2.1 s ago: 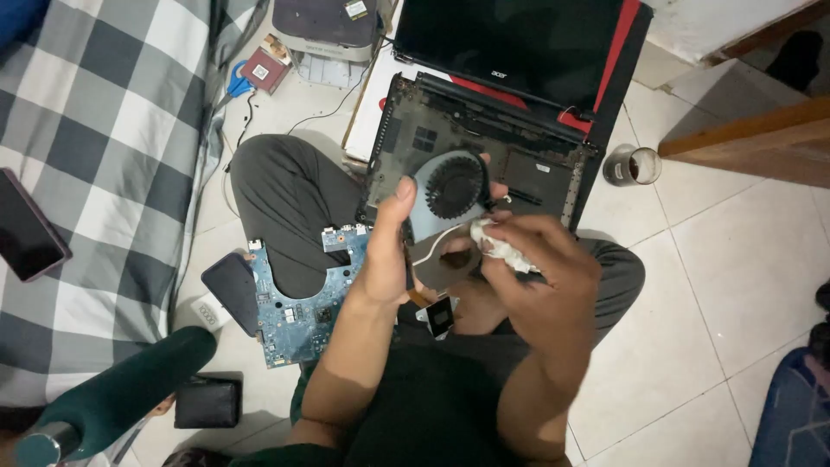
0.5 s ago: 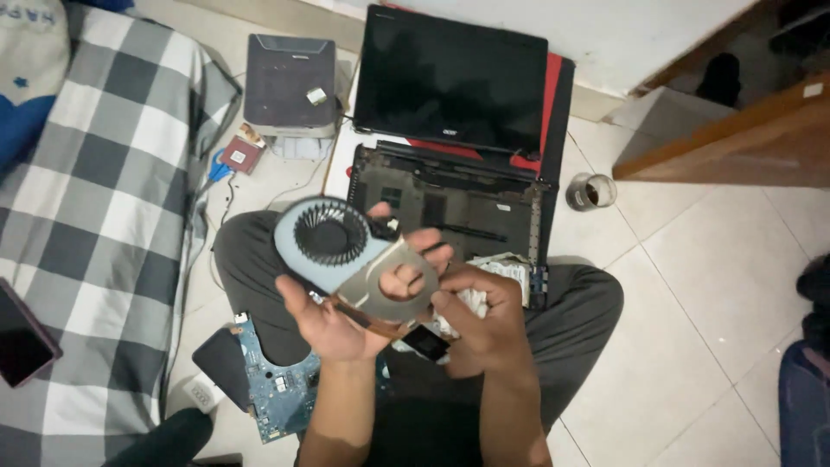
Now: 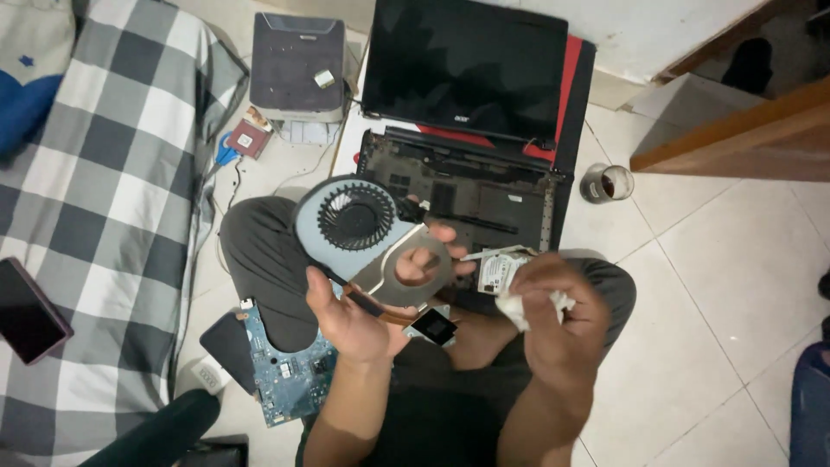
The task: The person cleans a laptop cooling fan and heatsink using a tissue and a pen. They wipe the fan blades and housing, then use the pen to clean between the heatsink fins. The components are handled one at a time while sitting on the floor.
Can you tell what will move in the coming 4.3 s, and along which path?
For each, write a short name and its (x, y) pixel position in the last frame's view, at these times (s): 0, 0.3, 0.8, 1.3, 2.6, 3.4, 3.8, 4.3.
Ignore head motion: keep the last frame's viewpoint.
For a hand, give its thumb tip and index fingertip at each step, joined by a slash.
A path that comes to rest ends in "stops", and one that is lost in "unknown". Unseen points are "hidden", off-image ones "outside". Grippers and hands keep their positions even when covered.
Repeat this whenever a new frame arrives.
laptop cooling fan and heatsink assembly: (377, 253) (372, 262) (372, 284) (341, 258) (380, 263) (386, 248) stops
crumpled white tissue: (532, 307) (489, 310) (462, 320) (491, 295) (465, 300) (486, 310) (478, 310) (465, 317)
left hand: (317, 270)/(428, 228) (312, 289)/(409, 222) (334, 335)/(396, 230) (278, 284)/(388, 230) (335, 304)/(414, 226) (329, 269)/(418, 213) (327, 269)/(421, 221) (328, 269)/(425, 221)
right hand: (531, 284)/(522, 295) (465, 311)/(472, 305) (433, 314)/(438, 304) (477, 300)/(487, 290) (445, 302)/(447, 287) (475, 313)/(479, 305) (466, 315)/(470, 305) (455, 323)/(455, 311)

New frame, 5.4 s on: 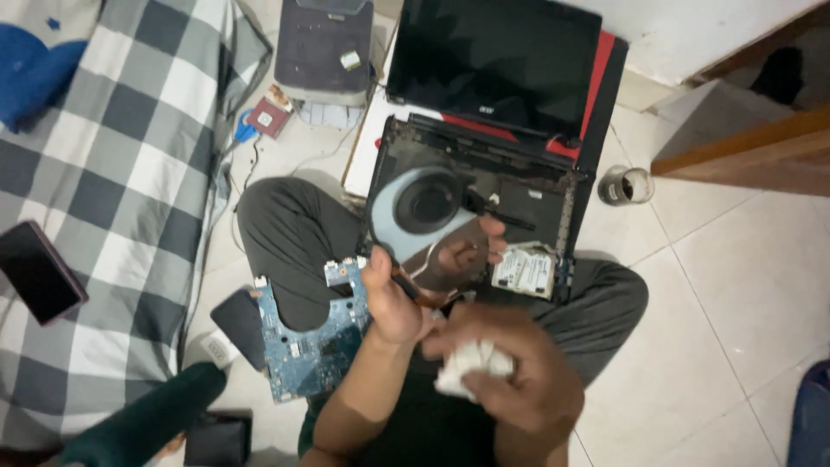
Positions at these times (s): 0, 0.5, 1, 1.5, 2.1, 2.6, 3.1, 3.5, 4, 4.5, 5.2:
laptop cooling fan and heatsink assembly: (432, 233) (439, 240) (432, 236) (434, 237) (436, 246) (438, 245) (438, 247) (439, 249) (440, 250) (446, 246) (455, 250)
crumpled white tissue: (471, 366) (463, 332) (476, 354) (465, 379) (472, 353) (485, 361) (487, 357) (483, 354) (482, 350) (496, 351) (476, 397)
left hand: (379, 251)/(420, 207) (390, 257)/(492, 238) (376, 252)/(469, 212) (379, 247)/(469, 207) (389, 260)/(432, 220) (385, 262)/(438, 221) (392, 261)/(421, 218) (394, 261)/(434, 213) (398, 262)/(440, 221) (397, 262)/(440, 216) (404, 263)/(446, 222)
right hand: (459, 372)/(430, 354) (453, 334)/(475, 224) (468, 358)/(451, 261) (446, 388)/(412, 365) (454, 348)/(477, 235) (477, 356)/(468, 251) (476, 351)/(472, 244) (475, 344)/(479, 238) (472, 341)/(486, 234) (490, 342)/(498, 237) (454, 395)/(436, 406)

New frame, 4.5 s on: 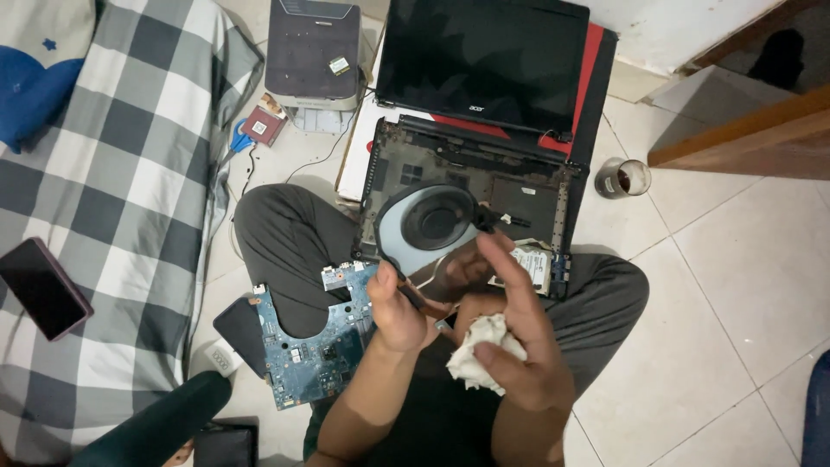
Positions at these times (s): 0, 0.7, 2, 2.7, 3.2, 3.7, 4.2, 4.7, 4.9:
laptop cooling fan and heatsink assembly: (436, 249) (445, 252) (430, 240) (424, 226) (425, 228) (426, 229) stops
crumpled white tissue: (484, 352) (467, 398) (455, 400) (453, 377) (451, 379) (448, 379) (448, 379) (448, 379) (455, 372)
left hand: (387, 266)/(429, 219) (395, 267)/(436, 224) (372, 253)/(466, 211) (366, 234)/(470, 215) (367, 235)/(472, 215) (370, 237)/(469, 211) (374, 238)/(469, 211) (375, 241)/(472, 214) (379, 244)/(470, 214)
right hand: (477, 342)/(484, 238) (445, 397)/(428, 408) (434, 393)/(408, 400) (433, 363)/(399, 353) (431, 366)/(400, 355) (431, 367)/(397, 356) (429, 367)/(397, 357) (428, 370)/(398, 356) (436, 365)/(411, 315)

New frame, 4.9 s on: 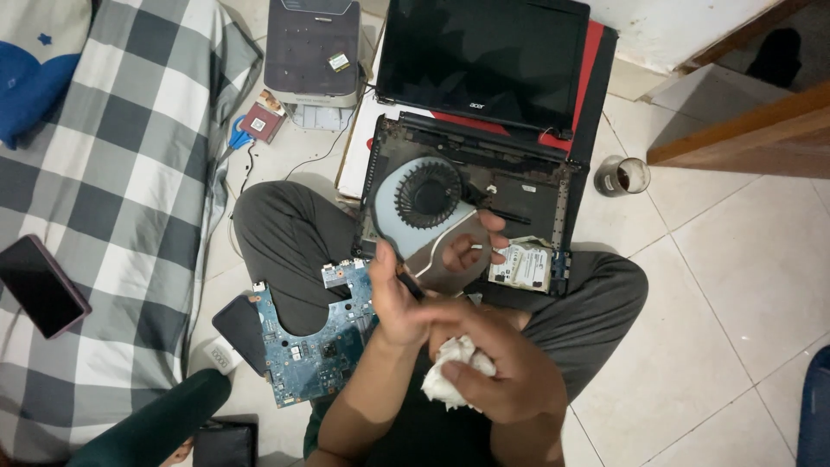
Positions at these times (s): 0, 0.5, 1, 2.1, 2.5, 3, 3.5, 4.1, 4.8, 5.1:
laptop cooling fan and heatsink assembly: (433, 230) (446, 242) (456, 255) (445, 247) (459, 256) (447, 242) (444, 245) (450, 245) (462, 241) (457, 245)
crumpled white tissue: (458, 370) (465, 344) (467, 331) (501, 364) (481, 325) (497, 350) (478, 333) (480, 355) (555, 330) (589, 294)
left hand: (381, 242)/(473, 212) (412, 261)/(471, 227) (429, 274)/(474, 241) (411, 276)/(439, 245) (435, 287)/(486, 227) (413, 267)/(479, 221) (417, 271)/(462, 234) (426, 278)/(475, 227) (484, 290)/(426, 190) (473, 291)/(422, 196)
right hand: (439, 363)/(413, 313) (455, 324)/(473, 231) (458, 314)/(498, 225) (491, 342)/(463, 311) (477, 310)/(503, 229) (488, 322)/(459, 278) (467, 311)/(473, 231) (475, 327)/(485, 241) (566, 314)/(561, 261) (585, 285)/(608, 278)

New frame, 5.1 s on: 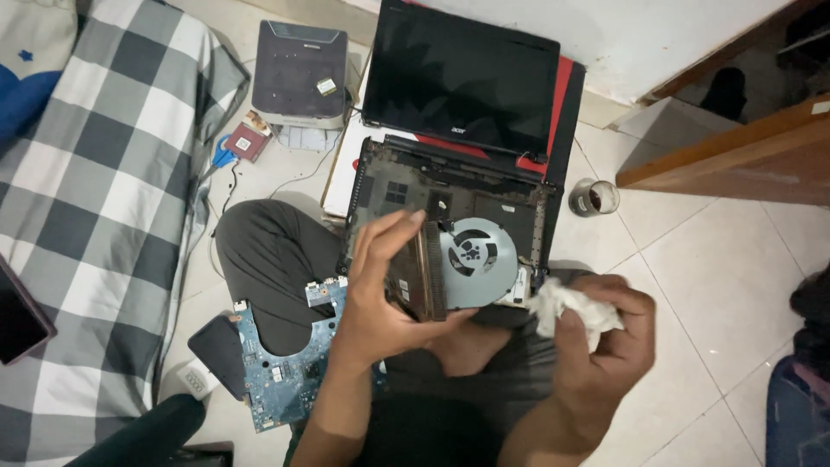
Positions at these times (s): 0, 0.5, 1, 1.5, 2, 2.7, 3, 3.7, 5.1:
laptop cooling fan and heatsink assembly: (450, 266) (466, 294) (460, 299) (459, 298) (447, 263) (434, 256) (432, 254) (426, 248) (420, 238)
crumpled white tissue: (575, 313) (517, 321) (567, 318) (566, 323) (557, 289) (547, 303) (537, 309) (514, 297) (457, 288)
left hand: (465, 310)/(417, 220) (484, 331)/(449, 264) (472, 345)/(421, 274) (474, 339)/(414, 264) (406, 255)/(484, 242) (389, 252)/(464, 234) (387, 249)/(473, 242) (383, 245)/(462, 233) (391, 234)/(451, 216)
right hand: (570, 304)/(591, 297) (491, 322)/(510, 294) (542, 312)/(580, 301) (545, 318)/(590, 308) (568, 292)/(583, 278) (546, 295)/(543, 266) (535, 297)/(527, 293) (516, 294)/(514, 272) (440, 300)/(444, 270)

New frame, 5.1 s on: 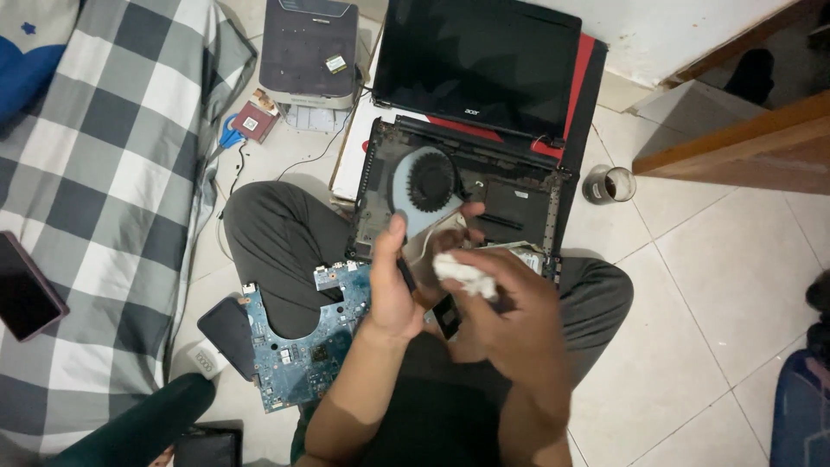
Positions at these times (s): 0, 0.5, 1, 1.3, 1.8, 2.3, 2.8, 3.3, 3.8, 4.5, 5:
laptop cooling fan and heatsink assembly: (428, 223) (438, 227) (458, 229) (460, 241) (445, 234) (424, 229) (406, 220) (427, 221) (437, 224) (444, 232) (408, 226)
crumpled white tissue: (466, 275) (446, 278) (468, 282) (514, 251) (510, 260) (481, 260) (461, 280) (445, 300) (439, 290) (462, 283) (488, 282)
left hand: (398, 218)/(460, 200) (407, 221)/(470, 216) (424, 226)/(492, 216) (433, 233)/(484, 217) (400, 209)/(467, 207) (384, 195)/(471, 208) (344, 187)/(456, 193) (373, 199)/(470, 197) (397, 204)/(476, 210) (399, 211)/(481, 215) (356, 220)/(447, 205)
right hand: (447, 287)/(453, 257) (443, 282)/(429, 264) (457, 277)/(449, 259) (489, 245)/(496, 230) (489, 252)/(491, 236) (468, 255)/(451, 240) (454, 279)/(433, 262) (460, 292)/(424, 290) (455, 288)/(428, 279) (463, 284)/(445, 269) (472, 280)/(469, 268)

